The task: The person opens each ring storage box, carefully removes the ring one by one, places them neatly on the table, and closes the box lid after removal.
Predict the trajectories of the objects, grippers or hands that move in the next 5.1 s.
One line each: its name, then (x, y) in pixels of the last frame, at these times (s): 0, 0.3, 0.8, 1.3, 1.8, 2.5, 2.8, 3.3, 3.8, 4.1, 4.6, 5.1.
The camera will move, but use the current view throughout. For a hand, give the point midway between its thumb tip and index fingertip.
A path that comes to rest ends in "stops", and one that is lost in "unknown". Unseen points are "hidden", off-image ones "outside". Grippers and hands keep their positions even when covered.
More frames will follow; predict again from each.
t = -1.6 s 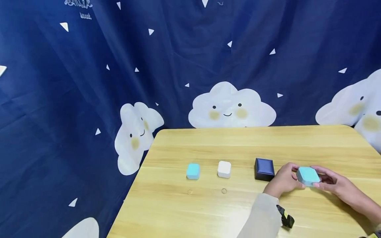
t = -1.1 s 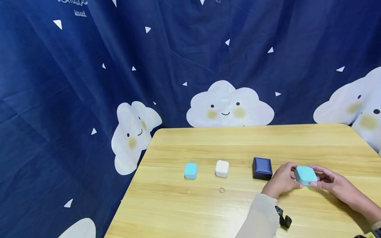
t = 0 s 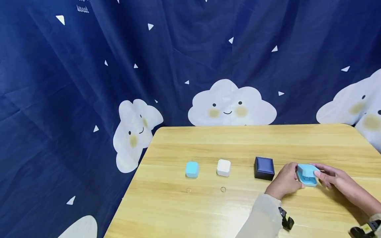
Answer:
thin metal ring: hidden (307, 178) (307, 178) (307, 178) (307, 178) (307, 178) (307, 179) (307, 179) (308, 179) (309, 180) (314, 190) (313, 196)
right hand: (313, 168) (316, 169) (314, 169) (317, 172) (316, 176) (308, 179) (309, 180) (309, 178) (311, 177) (311, 178) (316, 188) (315, 193)

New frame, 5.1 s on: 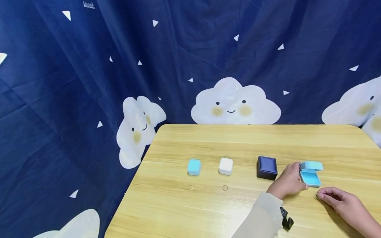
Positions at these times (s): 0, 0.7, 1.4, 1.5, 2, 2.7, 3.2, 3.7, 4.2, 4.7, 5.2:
right hand: (319, 194) (316, 195) (327, 176) (327, 172) (318, 162) (312, 164) (313, 166) unknown

